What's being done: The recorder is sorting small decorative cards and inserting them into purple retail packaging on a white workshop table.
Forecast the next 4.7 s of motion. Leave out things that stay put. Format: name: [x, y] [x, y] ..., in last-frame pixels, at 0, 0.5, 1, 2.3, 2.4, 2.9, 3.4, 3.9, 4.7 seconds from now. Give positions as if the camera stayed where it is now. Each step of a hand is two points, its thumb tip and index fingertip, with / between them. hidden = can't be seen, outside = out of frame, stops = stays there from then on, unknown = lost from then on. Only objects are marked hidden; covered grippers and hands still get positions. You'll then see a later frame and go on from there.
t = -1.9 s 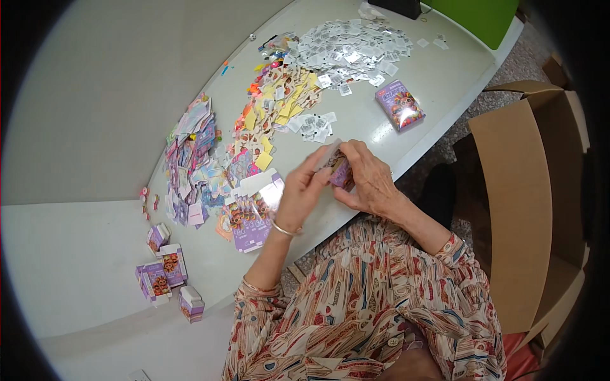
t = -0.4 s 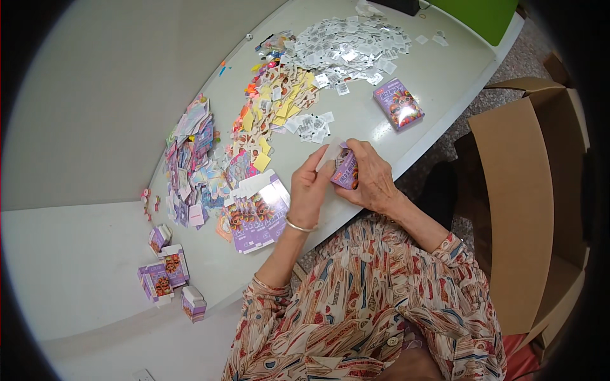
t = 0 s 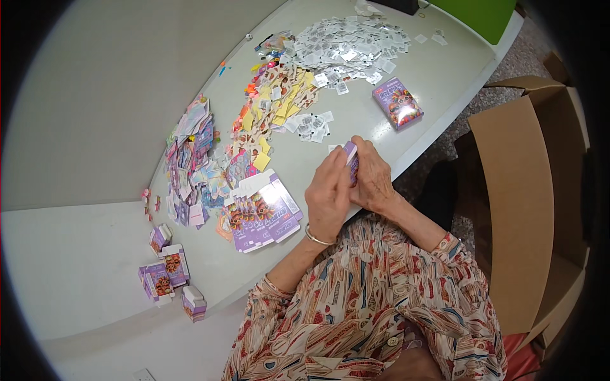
purple retail box: [351, 164] [349, 163] [351, 163] [351, 165] [351, 169] [392, 95] [401, 100] stops
purple retail box: [273, 204] [273, 204] [273, 204] [273, 204] [273, 204] [273, 204] [278, 206] [311, 180] [342, 174]
left hand: [346, 170]/[341, 150] [340, 159]/[338, 147] [341, 168]/[341, 149] [338, 169]/[339, 154] [337, 169]/[338, 153] [324, 190]/[315, 171] [284, 211]/[265, 187] [306, 165]/[300, 168] [324, 176]/[317, 156]
right hand: [339, 177]/[355, 134] [335, 179]/[356, 132] [340, 178]/[358, 131] [344, 185]/[356, 139] [342, 184]/[352, 137] [387, 98]/[398, 64] [333, 185]/[337, 146] [304, 209]/[321, 157] [336, 196]/[343, 163]

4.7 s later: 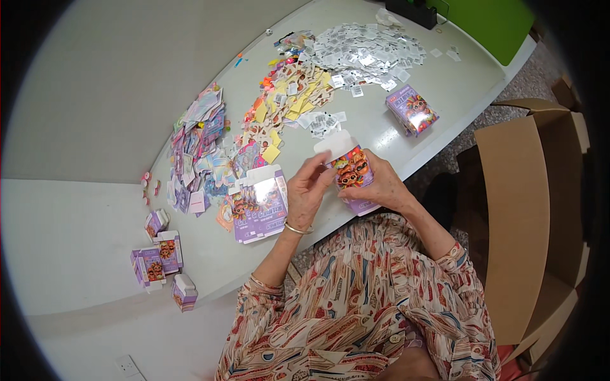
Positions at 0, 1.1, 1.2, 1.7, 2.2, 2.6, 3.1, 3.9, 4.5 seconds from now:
purple retail box: [351, 173] [368, 188] [367, 189] [366, 193] [380, 203] [402, 170] [408, 163] [354, 161] [357, 160]
small white barcode tag: hidden hidden hidden hidden hidden hidden [345, 147] [329, 141] [335, 146]
left hand: [332, 173]/[328, 154] [348, 187]/[349, 161] [345, 180]/[348, 164] [341, 178]/[346, 169] [347, 188]/[351, 177] [362, 171]/[364, 159] [339, 151]/[335, 147] [325, 149]/[323, 136] [317, 152]/[325, 134]
right hand: [342, 194]/[351, 163] [358, 207]/[363, 177] [358, 208]/[365, 178] [359, 215]/[366, 185] [372, 211]/[372, 174] [382, 195]/[404, 146] [391, 185]/[407, 152] [361, 184]/[366, 139] [360, 183]/[369, 140]

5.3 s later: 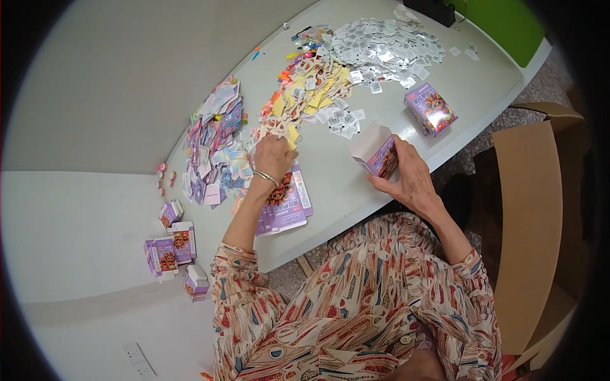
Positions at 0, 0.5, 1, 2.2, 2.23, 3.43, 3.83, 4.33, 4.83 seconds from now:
purple retail box: [379, 155] [363, 160] [356, 169] [347, 168] [351, 167] [343, 166] [343, 167] [344, 166] [340, 169]
small cartoon sticker: [289, 145] [287, 128] hidden hidden hidden hidden hidden hidden hidden
pale blue decorative card: hidden hidden hidden hidden hidden [215, 164] [320, 152] hidden hidden
left hand: [287, 147]/[283, 147] [283, 131]/[284, 123] [333, 158]/[333, 150] [264, 105]/[263, 103] [271, 102]/[271, 100] [228, 162]/[223, 167] [294, 156]/[298, 145] [312, 155]/[314, 141] [317, 172]/[318, 159]
right hand: [374, 180]/[393, 136] [361, 183]/[378, 140] [348, 190]/[365, 146] [344, 189]/[359, 147] [347, 187]/[361, 146] [343, 184]/[357, 142] [343, 185]/[356, 145] [342, 188]/[357, 138] [344, 190]/[348, 147]

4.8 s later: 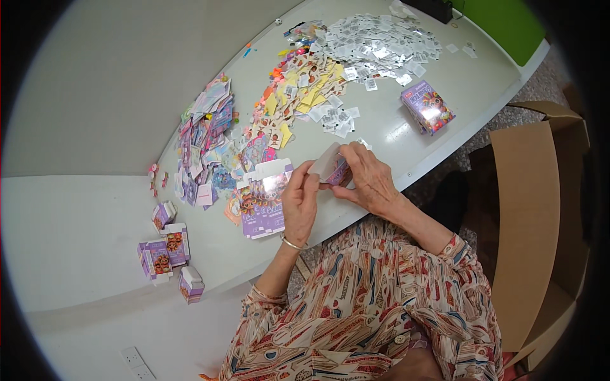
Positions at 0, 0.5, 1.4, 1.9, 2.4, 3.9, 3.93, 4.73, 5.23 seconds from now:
purple retail box: [335, 169] [342, 165] [353, 178] [380, 143] [403, 137] stops
purple retail box: [273, 190] [273, 190] [273, 190] [273, 190] [281, 195] [343, 167] [343, 167] [351, 175] [356, 177]
left hand: [311, 172]/[313, 159] [335, 177]/[333, 156] [338, 180]/[339, 164] [322, 178]/[307, 149] [286, 183]/[275, 171] [328, 167]/[326, 157] [328, 167]/[326, 158] [352, 190]/[335, 137] [354, 190]/[349, 151]
right hand: [340, 189]/[343, 146] [337, 185]/[346, 140] [346, 194]/[354, 150] [373, 160]/[387, 118] [342, 182]/[349, 145] [339, 190]/[351, 150] [339, 191]/[352, 147] [350, 202]/[352, 159] [352, 200]/[356, 159]

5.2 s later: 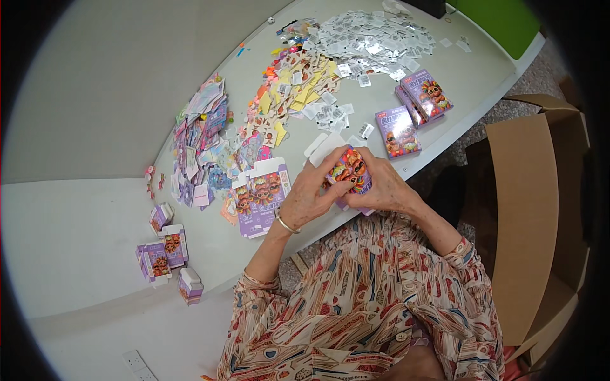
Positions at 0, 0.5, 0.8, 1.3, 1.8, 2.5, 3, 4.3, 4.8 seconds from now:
purple retail box: [351, 173] [353, 178] [351, 180] [352, 181] [355, 171] [398, 182] [390, 178] [348, 167] [346, 169]
small white barcode tag: hidden hidden hidden hidden hidden [321, 116] [313, 108] [327, 154] [321, 155]
left hand: [349, 187]/[343, 147] [336, 164]/[339, 151] [330, 163]/[333, 155] [334, 178]/[337, 160] [327, 156]/[331, 145] [328, 125]/[318, 116] [305, 114]/[304, 110] [315, 155]/[314, 145] [312, 155]/[314, 144]
right hand: [348, 197]/[350, 156] [349, 200]/[356, 163] [348, 203]/[354, 163] [346, 203]/[355, 165] [359, 223]/[362, 140] [379, 203]/[397, 163] [375, 202]/[391, 158] [346, 190]/[364, 157] [345, 192]/[362, 158]

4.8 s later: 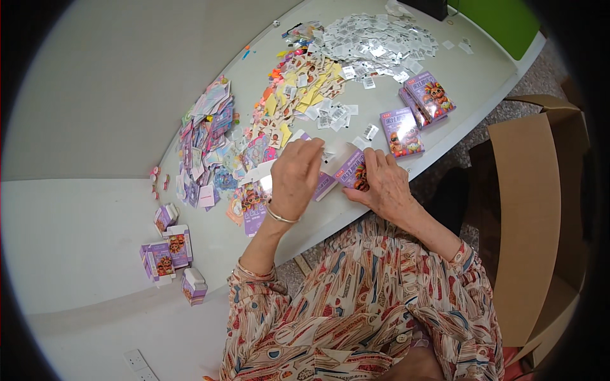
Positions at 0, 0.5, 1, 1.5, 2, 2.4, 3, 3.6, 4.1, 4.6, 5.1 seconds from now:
purple retail box: [353, 170] [353, 168] [347, 168] [341, 157] [336, 158] [342, 162] [339, 164] [350, 137] [340, 132] stops
purple retail box: [321, 180] [321, 180] [321, 180] [321, 180] [321, 180] [321, 180] [321, 180] [312, 168] [299, 159] [324, 176] [324, 172]
small cartoon sticker: hidden hidden [275, 100] [288, 108] hidden hidden hidden hidden hidden hidden hidden
dark pink decorative card: hidden hidden hidden hidden hidden hidden [305, 141] [345, 122] hidden hidden hidden
left hand: [319, 155]/[321, 145] [271, 130]/[273, 125] [282, 106]/[273, 104] [280, 108]/[282, 101] [238, 114]/[230, 114] [240, 112]/[225, 116] [281, 148]/[277, 140] [314, 178]/[297, 148] [305, 187]/[301, 173] [289, 182]/[275, 163] [305, 195]/[281, 168]
right hand: [351, 193]/[368, 159] [349, 192]/[367, 152] [342, 189]/[359, 152] [338, 179]/[357, 143] [333, 179]/[353, 145] [336, 183]/[356, 147] [331, 184]/[353, 146] [337, 160]/[368, 122] [343, 163]/[364, 136] [347, 167]/[343, 163] [317, 207]/[342, 154]

